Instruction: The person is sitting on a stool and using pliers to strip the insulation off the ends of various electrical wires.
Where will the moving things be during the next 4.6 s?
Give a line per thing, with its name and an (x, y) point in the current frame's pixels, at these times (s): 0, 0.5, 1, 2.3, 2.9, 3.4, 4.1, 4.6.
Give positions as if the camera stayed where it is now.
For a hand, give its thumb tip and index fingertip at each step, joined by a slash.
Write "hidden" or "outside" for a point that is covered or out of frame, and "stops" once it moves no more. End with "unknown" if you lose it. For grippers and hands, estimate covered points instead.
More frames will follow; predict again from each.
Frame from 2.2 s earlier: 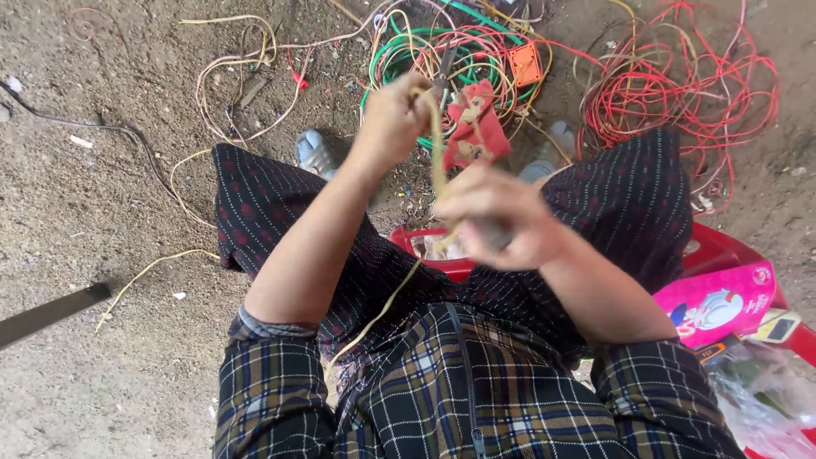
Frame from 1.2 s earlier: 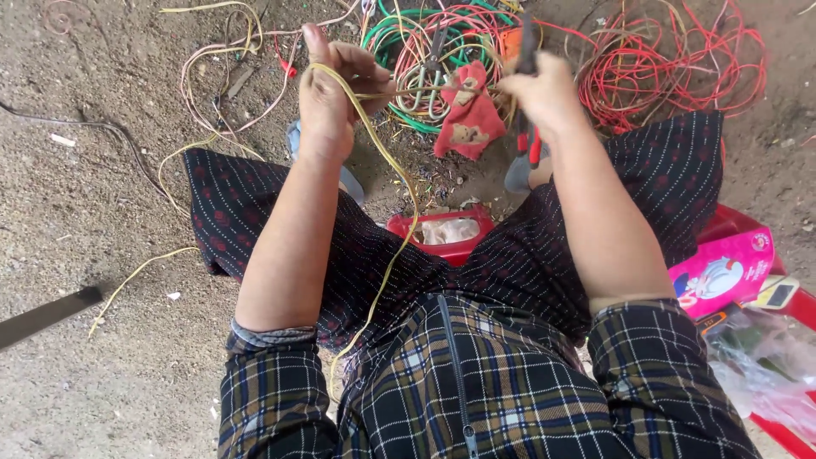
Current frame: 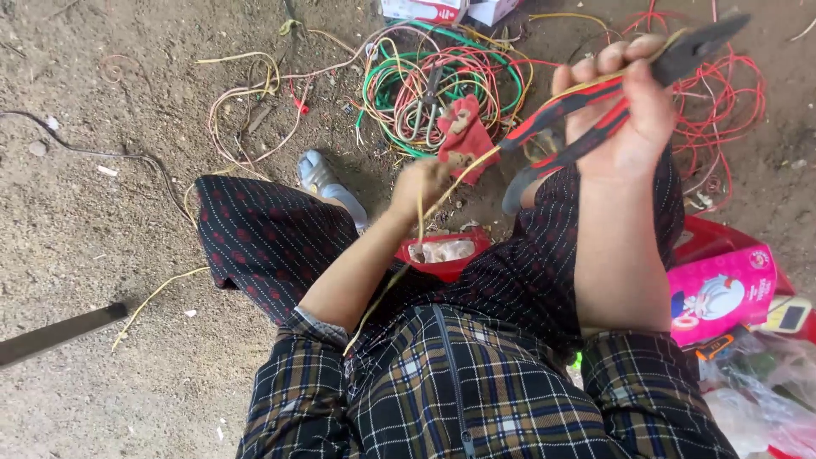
red and black pliers: (625, 92) (666, 86) (703, 81) (506, 151) (468, 129) (561, 78) (538, 86) (520, 86)
yellow electrical wire: (465, 172) (454, 77) (446, 178) (451, 157) (404, 114) (447, 164) (485, 187) (421, 167)
orange socket box: (502, 80) (568, 87) (633, 94) (452, 97) (409, 131) (525, 28) (460, 135) (471, 108)
left hand: (447, 162)/(448, 170) (200, 78)/(219, 78) (131, 227)/(140, 220) (419, 115)/(426, 127) (346, 129)/(362, 132) (391, 213)/(405, 213) (472, 222)/(469, 215) (404, 194)/(420, 194)

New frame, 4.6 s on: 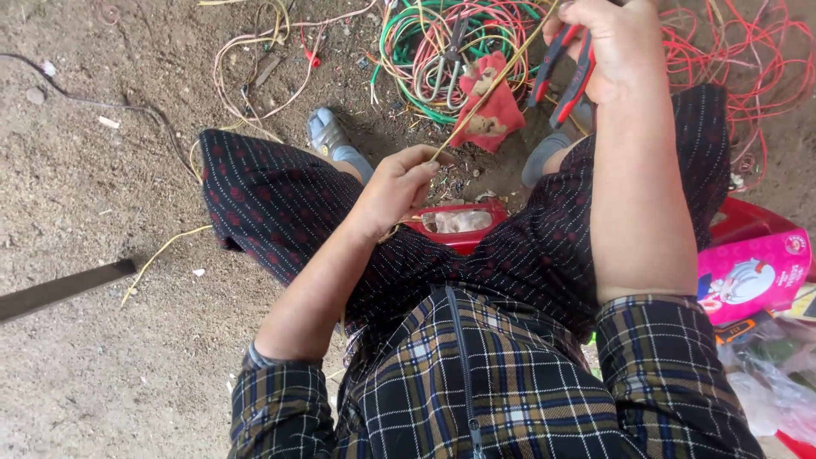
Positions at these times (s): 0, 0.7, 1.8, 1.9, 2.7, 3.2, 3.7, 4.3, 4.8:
red and black pliers: (574, 45) (461, 150) (432, 149) (432, 147) (446, 137) (448, 134) (453, 122) (463, 122) (463, 112)
yellow electrical wire: (453, 135) (391, 110) (390, 112) (394, 112) (402, 112) (404, 117) (405, 101) (417, 104) (417, 109)
orange socket box: (502, 67) (520, 21) stops
left hand: (433, 165)/(451, 165) (394, 129)/(408, 98) (390, 125)/(404, 136) (393, 128)/(406, 137) (392, 124)/(404, 133) (403, 118)/(408, 121) (398, 110)/(413, 118) (417, 113)/(419, 106) (412, 117)/(410, 123)
right hand: (569, 18)/(571, 5) (441, 167)/(431, 136) (439, 178)/(415, 155) (432, 170)/(412, 146) (439, 170)/(432, 148) (457, 150)/(445, 115) (454, 148)/(446, 121) (475, 146)/(463, 109) (484, 135)/(472, 99)

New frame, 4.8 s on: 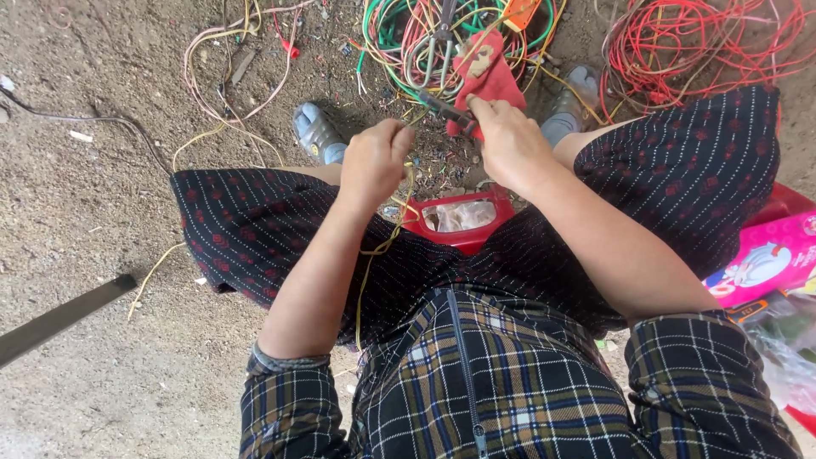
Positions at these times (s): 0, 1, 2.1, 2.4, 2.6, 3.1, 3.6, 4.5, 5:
red and black pliers: (462, 120) (469, 124) (472, 107) (533, 60) (587, 26) (584, 17) (504, 79) (457, 146) (458, 139)
yellow electrical wire: (412, 122) (424, 133) (411, 116) (411, 115) (422, 119) (420, 126) (385, 124) (414, 123) (412, 122)
left hand: (406, 132)/(404, 137) (412, 156)/(408, 157) (404, 134)/(399, 135) (406, 129)/(410, 132) (415, 140)/(428, 134) (409, 141)/(425, 148) (378, 130)/(394, 135) (406, 129)/(419, 131) (409, 126)/(419, 131)
right hand: (486, 144)/(471, 105) (492, 144)/(472, 111) (475, 143)/(469, 115) (515, 85)/(510, 76) (561, 32)/(569, 18) (560, 26)/(562, 13) (491, 114)/(482, 95) (456, 182)/(441, 155) (457, 172)/(457, 135)

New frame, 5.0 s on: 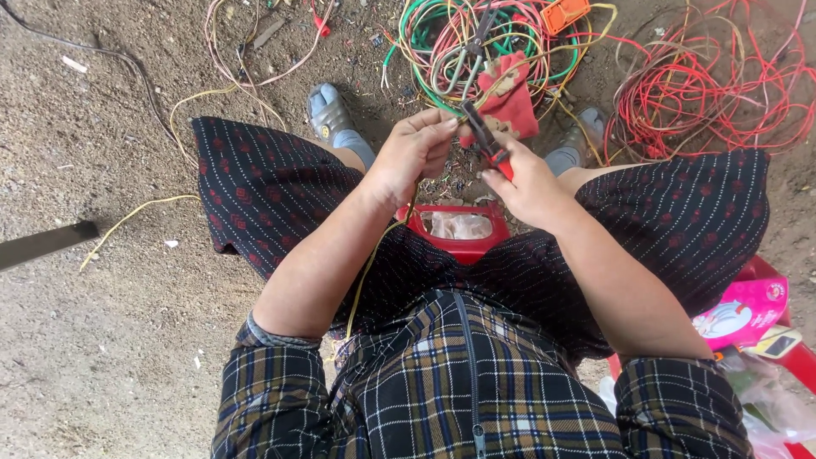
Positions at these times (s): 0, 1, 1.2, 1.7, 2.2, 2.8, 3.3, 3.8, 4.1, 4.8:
red and black pliers: (491, 145) (506, 140) (512, 148) (503, 144) (489, 153) (504, 139) (515, 131) (506, 138) (503, 137) (494, 144)
yellow electrical wire: (459, 119) (464, 121) (472, 135) (462, 119) (459, 123) (459, 121) (476, 133) (462, 121) (471, 124) (460, 123)
left hand: (455, 122)/(463, 128) (453, 133)/(459, 133) (456, 155)/(459, 155) (454, 126)/(466, 133) (453, 126)/(460, 136) (449, 135)/(467, 130) (453, 152)/(479, 138) (452, 126)/(466, 125) (466, 137)/(469, 130) (453, 130)/(463, 131)
right hand: (484, 177)/(490, 142) (502, 170)/(503, 128) (518, 174)/(514, 127) (500, 174)/(498, 130) (485, 179)/(484, 142) (501, 174)/(500, 137) (508, 165)/(506, 132) (504, 171)/(504, 131) (512, 166)/(516, 121) (503, 169)/(506, 125)

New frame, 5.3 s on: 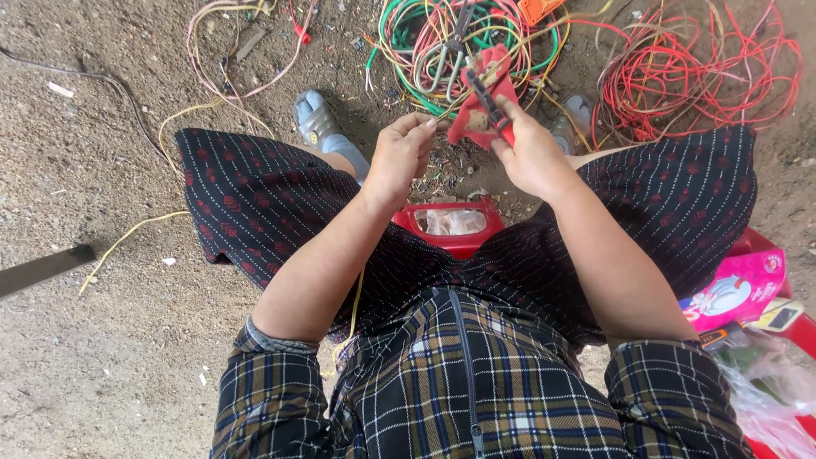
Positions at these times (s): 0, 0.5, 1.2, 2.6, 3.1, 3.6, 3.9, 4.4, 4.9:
red and black pliers: (495, 113) (514, 98) (512, 110) (502, 117) (534, 99) (498, 119) (509, 121) (494, 124) (490, 128)
yellow electrical wire: (440, 117) (445, 117) (456, 119) (452, 110) (457, 120) (447, 118) (451, 117) (444, 117) (450, 123)
left hand: (432, 122)/(447, 124) (425, 118)/(450, 131) (455, 130)/(464, 128) (445, 126)/(435, 131) (447, 128)/(456, 135) (444, 126)/(450, 128) (448, 128)/(452, 128) (436, 131)/(435, 135) (449, 130)/(445, 132)
right hand: (492, 146)/(497, 102) (501, 138)/(505, 102) (505, 149)/(502, 118) (498, 152)/(502, 110) (510, 132)/(514, 111) (495, 151)/(498, 107) (498, 147)/(495, 123) (496, 153)/(497, 108) (491, 157)/(488, 118)

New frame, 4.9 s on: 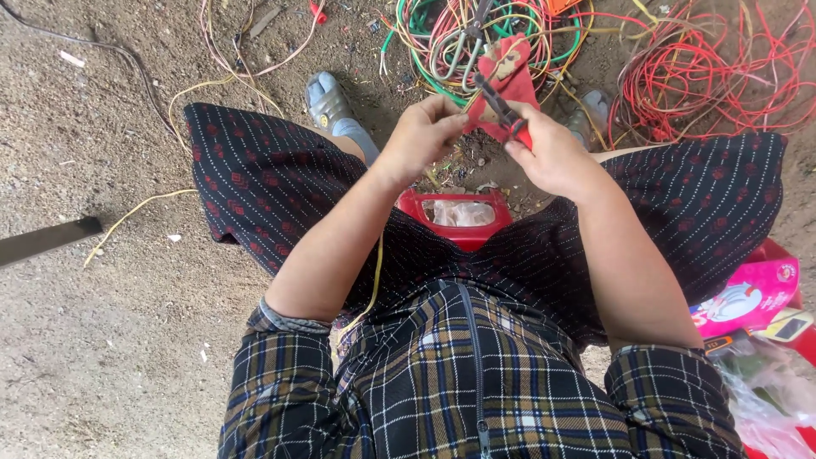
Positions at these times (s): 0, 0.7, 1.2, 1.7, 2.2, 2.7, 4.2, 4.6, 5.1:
red and black pliers: (507, 117) (497, 126) (506, 119) (504, 121) (556, 93) (537, 111) hidden (512, 114) (514, 107)
yellow electrical wire: (467, 110) (465, 105) (464, 106) (466, 107) (463, 111) (473, 126) (453, 205) (502, 78) (479, 85)
left hand: (465, 117)/(461, 120) (464, 111)/(466, 114) (460, 114)/(458, 119) (464, 127)/(458, 112) (431, 119)/(448, 119) (474, 137)/(466, 148) (535, 98)/(511, 95) (471, 108)/(473, 97) (475, 92)/(479, 104)
right hand: (507, 147)/(506, 107) (496, 154)/(491, 111) (501, 146)/(503, 103) (499, 150)/(499, 108) (541, 117)/(559, 76) (523, 137)/(517, 117) (493, 146)/(489, 117) (508, 145)/(516, 106) (499, 130)/(510, 92)

